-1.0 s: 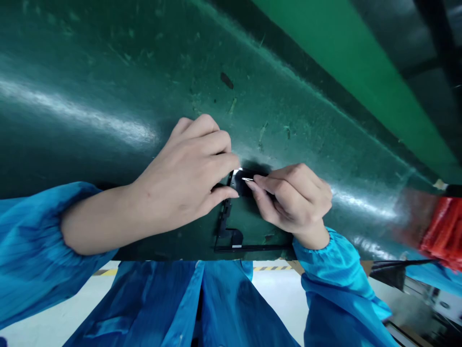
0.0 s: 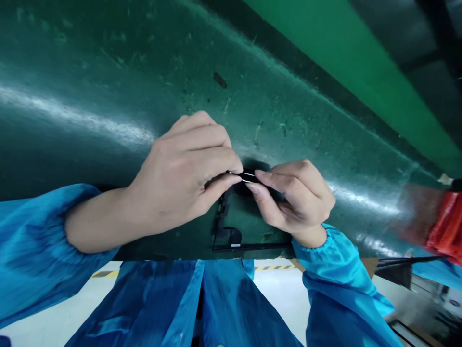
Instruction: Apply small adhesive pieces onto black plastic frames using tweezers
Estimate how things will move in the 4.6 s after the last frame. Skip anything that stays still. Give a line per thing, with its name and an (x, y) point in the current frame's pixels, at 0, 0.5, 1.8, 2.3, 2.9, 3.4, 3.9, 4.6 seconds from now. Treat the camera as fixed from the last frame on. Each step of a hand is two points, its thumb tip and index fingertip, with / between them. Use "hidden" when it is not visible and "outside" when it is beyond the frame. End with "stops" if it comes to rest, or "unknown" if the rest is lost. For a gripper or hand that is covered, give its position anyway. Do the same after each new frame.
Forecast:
metal tweezers: (250, 178) (253, 176) (248, 175) (249, 170) (249, 172) (249, 170) stops
left hand: (242, 166)/(235, 177) (234, 155)/(229, 171) (235, 178)/(226, 178) stops

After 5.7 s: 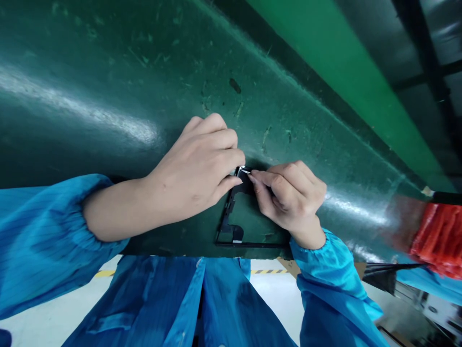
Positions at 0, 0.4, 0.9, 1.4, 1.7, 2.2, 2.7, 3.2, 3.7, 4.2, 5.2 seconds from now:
metal tweezers: (248, 172) (248, 169) (247, 170) (248, 169) (248, 169) (249, 170) (247, 169) (245, 170) (245, 168) (242, 172) (239, 168)
left hand: (242, 175)/(231, 174) (245, 172)/(233, 173) (244, 172)/(233, 172) (244, 173)/(231, 172) (245, 170)/(235, 171) (242, 173)/(232, 172) (245, 172)/(233, 171) (244, 173)/(232, 173) (246, 176)/(232, 175) (242, 176)/(228, 179) (238, 183)/(229, 170)
right hand: (255, 181)/(255, 176) (255, 179)/(255, 173) (257, 178)/(255, 172) (255, 179)/(256, 173) (256, 177)/(255, 172) (256, 177)/(257, 175) (250, 178)/(252, 173) (250, 178)/(251, 174) (249, 176)/(249, 172) (245, 179)/(246, 175) (242, 176)/(244, 171)

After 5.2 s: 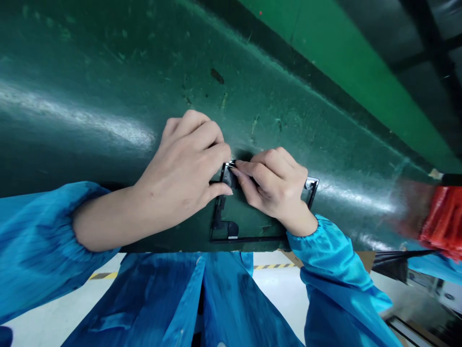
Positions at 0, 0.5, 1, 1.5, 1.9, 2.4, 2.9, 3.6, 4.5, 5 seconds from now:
metal tweezers: (233, 165) (233, 164) (232, 166) (234, 164) (236, 166) (234, 165) (234, 164) (234, 167) (239, 186) (260, 183)
small adhesive film piece: hidden hidden hidden hidden hidden hidden hidden hidden (232, 187) (255, 183)
left hand: (233, 180)/(222, 168) (237, 175)/(222, 172) (238, 178)/(222, 168) (234, 177)/(222, 168) (232, 178)/(221, 170) (232, 176)/(224, 168) (231, 173)/(222, 169) (234, 180)/(224, 166) (232, 175)/(229, 165) (234, 182)/(238, 169)
right hand: (237, 173)/(238, 167) (237, 172)/(238, 170) (234, 170)/(242, 172) (236, 170)/(242, 169) (239, 172)/(243, 169) (240, 173)/(242, 169) (239, 172)/(241, 168) (238, 172)/(245, 176) (242, 188)/(246, 188) (255, 188)/(263, 186)

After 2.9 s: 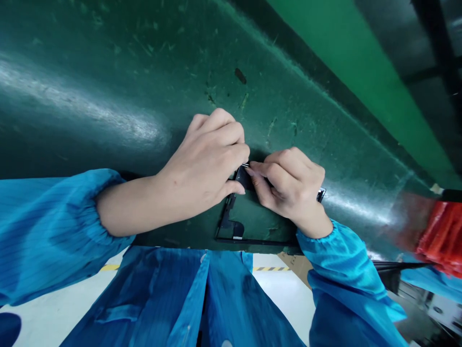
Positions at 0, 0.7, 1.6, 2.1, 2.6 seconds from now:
metal tweezers: (247, 165) (246, 167) (251, 187) (275, 185) (271, 216)
small adhesive film piece: hidden hidden (244, 187) (270, 185) (265, 217)
left hand: (244, 173)/(235, 169) (245, 180)/(236, 166) (243, 175)/(241, 165) (245, 182)/(249, 170) (235, 202)/(255, 164)
right hand: (251, 173)/(253, 169) (250, 172)/(256, 178) (255, 189)/(258, 189) (270, 189)/(277, 188) (269, 218)/(275, 216)

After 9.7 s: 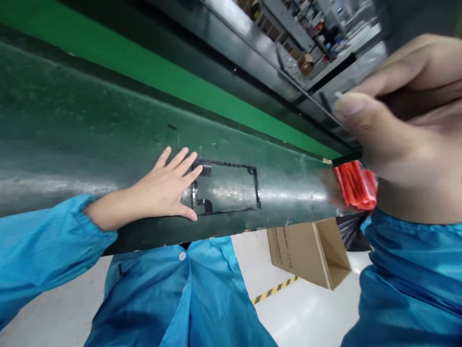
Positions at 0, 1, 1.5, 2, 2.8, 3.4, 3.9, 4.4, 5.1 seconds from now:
metal tweezers: hidden (187, 137) (209, 164) (215, 160) (202, 197) (202, 199) stops
small adhesive film piece: (338, 94) (186, 139) (169, 127) hidden hidden hidden hidden hidden hidden
left hand: (196, 218)/(200, 166) (183, 138)/(186, 148) (169, 124)/(159, 132) (173, 144)/(185, 140) (191, 175)/(199, 174) (197, 189)/(194, 187) (196, 184)/(197, 183) stops
right hand: (319, 103)/(327, 107) (183, 140)/(190, 143) (211, 169)/(201, 141) (218, 166)/(215, 159) (209, 199)/(203, 197) (208, 201)/(205, 199) (208, 201)/(204, 202) (209, 201)/(206, 200) (208, 201)/(201, 201)

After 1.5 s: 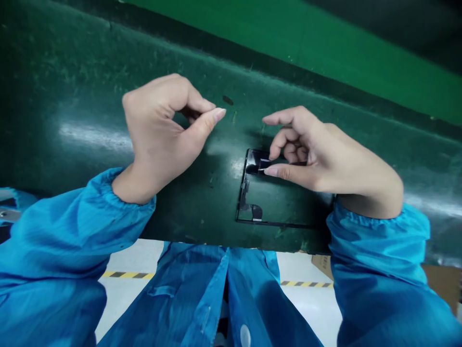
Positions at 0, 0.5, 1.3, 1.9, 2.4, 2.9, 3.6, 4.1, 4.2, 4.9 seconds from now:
metal tweezers: (270, 165) (281, 160) (250, 202) (250, 204) (249, 205) (249, 205) (246, 204) (245, 208) (246, 209) (250, 210)
left hand: (223, 106)/(210, 119) (225, 136)/(242, 130) (242, 178)/(253, 174) (246, 190)/(243, 185) (246, 184)/(247, 180) stops
right hand: (271, 174)/(265, 129) (284, 172)/(280, 158) (258, 208)/(251, 202) (257, 209)/(253, 205) (256, 209)/(252, 207) (258, 209)/(254, 206) (257, 209)/(249, 206) (255, 213)/(248, 211) (257, 214)/(250, 212) (258, 218)/(252, 213)

